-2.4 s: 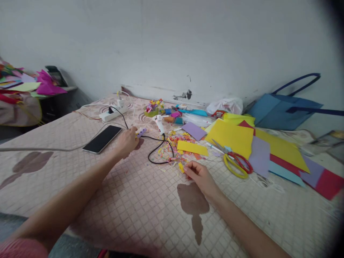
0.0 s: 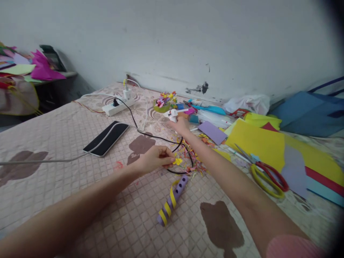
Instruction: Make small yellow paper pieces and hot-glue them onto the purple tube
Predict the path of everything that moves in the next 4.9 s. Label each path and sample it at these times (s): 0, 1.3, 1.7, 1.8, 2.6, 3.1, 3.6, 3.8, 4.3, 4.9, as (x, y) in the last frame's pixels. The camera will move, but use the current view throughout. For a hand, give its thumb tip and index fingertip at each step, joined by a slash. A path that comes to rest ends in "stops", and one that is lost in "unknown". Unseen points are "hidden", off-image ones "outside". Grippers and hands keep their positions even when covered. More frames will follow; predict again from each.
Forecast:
white hot glue gun: (173, 115) (195, 143) (194, 144) (195, 144) (194, 145) (194, 146) (191, 147) (192, 147) stops
left hand: (178, 161)/(173, 161) (178, 161)/(180, 162) (178, 162)/(179, 161) (178, 162)/(178, 162) (179, 161)/(180, 159) (180, 162)/(182, 163) (179, 162)/(181, 166) (178, 164)/(180, 164) (180, 163)/(182, 164) (180, 165)/(180, 166)
right hand: (169, 121)/(172, 123) (188, 160)/(186, 158) (187, 161)/(186, 158) (187, 161)/(185, 158) (187, 163)/(185, 161) (187, 162)/(185, 161) (185, 163)/(185, 162) (186, 162)/(184, 159) stops

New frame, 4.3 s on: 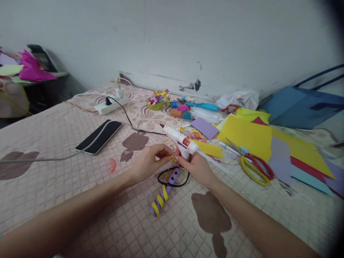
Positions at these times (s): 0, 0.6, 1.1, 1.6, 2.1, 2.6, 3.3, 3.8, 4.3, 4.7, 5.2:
small yellow paper bow: (174, 158) (174, 159) (174, 173) (179, 184) (187, 186) (192, 185) (183, 158) (148, 159) (144, 158) (148, 159) (148, 160)
white hot glue gun: (181, 140) (183, 141) (211, 158) (213, 154) (209, 156) (210, 157) (218, 164) (199, 167) (182, 159) (182, 163) (184, 163)
left hand: (171, 157)/(173, 157) (171, 159)/(171, 160) (171, 171)/(170, 172) (177, 183)/(176, 184) (184, 183)/(185, 184) (188, 181)/(190, 182) (181, 159)/(179, 154) (147, 160)/(147, 159) (143, 159)/(141, 159) (146, 159)/(145, 160) (146, 161)/(145, 162)
right hand: (177, 157)/(176, 156) (178, 154)/(176, 154) (204, 167)/(202, 181) (206, 164)/(204, 177) (203, 166)/(201, 180) (205, 165)/(201, 175) (213, 166)/(207, 168) (193, 179)/(193, 193) (178, 170)/(184, 183) (180, 172)/(187, 185) (180, 172)/(188, 185)

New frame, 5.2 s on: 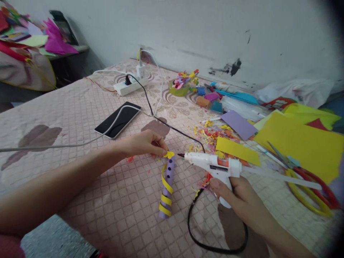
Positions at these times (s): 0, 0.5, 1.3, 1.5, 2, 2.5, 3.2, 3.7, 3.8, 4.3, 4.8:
small yellow paper bow: (170, 155) (165, 156) (174, 168) (173, 168) (174, 168) (173, 168) (174, 164) (175, 158) (176, 158) (177, 153) (177, 158)
white hot glue gun: (216, 168) (221, 167) (218, 169) (218, 168) (213, 167) (215, 168) (215, 169) (215, 170) (215, 170) (219, 171) (230, 168)
left hand: (168, 155)/(166, 155) (164, 157)/(162, 157) (173, 168)/(171, 168) (173, 168)/(171, 167) (172, 167)/(171, 167) (173, 167)/(171, 167) (173, 163)/(171, 164) (176, 157)/(172, 159) (176, 157)/(171, 159) (178, 152)/(173, 156) (178, 156)/(174, 157)
right hand: (212, 179)/(219, 195) (215, 178)/(220, 195) (214, 178)/(220, 194) (211, 178)/(211, 186) (206, 177)/(208, 179) (208, 182)/(228, 192) (208, 180)/(227, 192) (208, 180)/(222, 190) (208, 181)/(219, 188) (211, 179)/(207, 188) (222, 177)/(229, 197)

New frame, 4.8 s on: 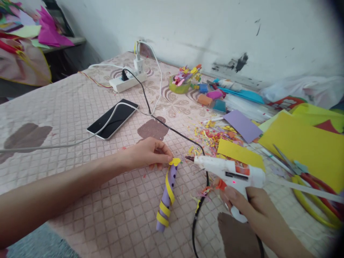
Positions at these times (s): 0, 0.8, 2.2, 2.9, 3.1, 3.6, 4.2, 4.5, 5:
purple tube with yellow spiral: (167, 196) (167, 196) (167, 196) (167, 196) (168, 195) (162, 178) (167, 138) (169, 140) (172, 142)
small yellow paper bow: (175, 162) (176, 164) (175, 166) (176, 172) (175, 170) (186, 163) (179, 121) (183, 123) (185, 127)
white hot glue gun: (233, 176) (235, 175) (241, 175) (259, 177) (271, 182) (294, 120) (198, 102) (197, 103) (198, 105)
left hand: (176, 160)/(172, 161) (176, 163)/(172, 163) (177, 165)/(171, 167) (176, 182)/(165, 155) (183, 203)/(171, 165) (162, 184)/(164, 157) (169, 143)/(167, 118) (171, 145)/(170, 119) (172, 148)/(175, 124)
right hand: (223, 186)/(231, 207) (223, 185)/(237, 210) (229, 184)/(242, 212) (248, 187)/(246, 212) (257, 194)/(254, 220) (275, 130)/(266, 153) (193, 106)/(194, 111) (196, 109)/(197, 111) (192, 128)/(194, 126)

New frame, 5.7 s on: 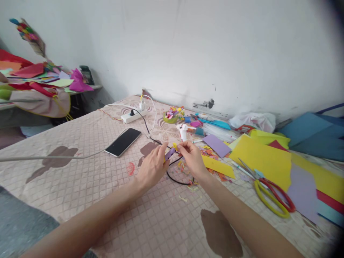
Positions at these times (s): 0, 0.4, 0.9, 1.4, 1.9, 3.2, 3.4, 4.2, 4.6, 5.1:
purple tube with yellow spiral: (167, 157) (163, 146) (165, 149) (166, 159) (169, 159) stops
small yellow paper bow: (176, 147) (168, 139) (168, 139) (172, 147) stops
left hand: (166, 160)/(169, 145) (165, 150)/(161, 139) (166, 150)/(162, 138) (169, 152)/(162, 144) (163, 144)/(161, 147) (171, 126)/(173, 118) (173, 125)/(173, 117) unknown
right hand: (178, 146)/(178, 148) (196, 160)/(194, 162) (228, 185)/(224, 185) (226, 186)/(223, 186) (227, 185)/(223, 186) (226, 184)/(221, 188) (225, 184)/(221, 188) (226, 184)/(222, 187) (227, 184)/(224, 187) (223, 174)/(217, 166)

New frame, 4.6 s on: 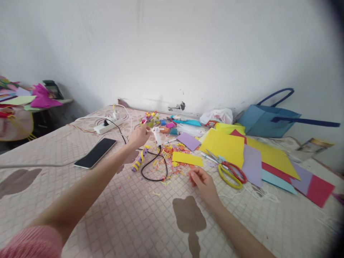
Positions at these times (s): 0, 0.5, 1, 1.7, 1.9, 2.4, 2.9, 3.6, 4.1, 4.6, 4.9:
yellow paper strip: (188, 158) (185, 158) (185, 158) (183, 159) (176, 167) (180, 167) (178, 167) (197, 146) (191, 151) (180, 159) (172, 158)
left hand: (149, 133)/(150, 130) (151, 144)/(150, 148) (139, 144)/(143, 142) (140, 146)/(147, 144) (142, 149)/(147, 150) (154, 153)/(154, 153) (172, 171)/(172, 159) (168, 167)/(169, 154) (170, 171)/(177, 161) (170, 175)/(175, 156) (165, 165)/(169, 160)
right hand: (192, 172)/(191, 175) (193, 165)/(188, 160) (192, 165)/(189, 162) (194, 164)/(189, 161) (191, 168)/(183, 163) (191, 168)/(185, 163) (188, 172)/(182, 165) (198, 166)/(195, 155) (194, 170)/(196, 156) (191, 172)/(190, 160) (190, 178)/(184, 173)

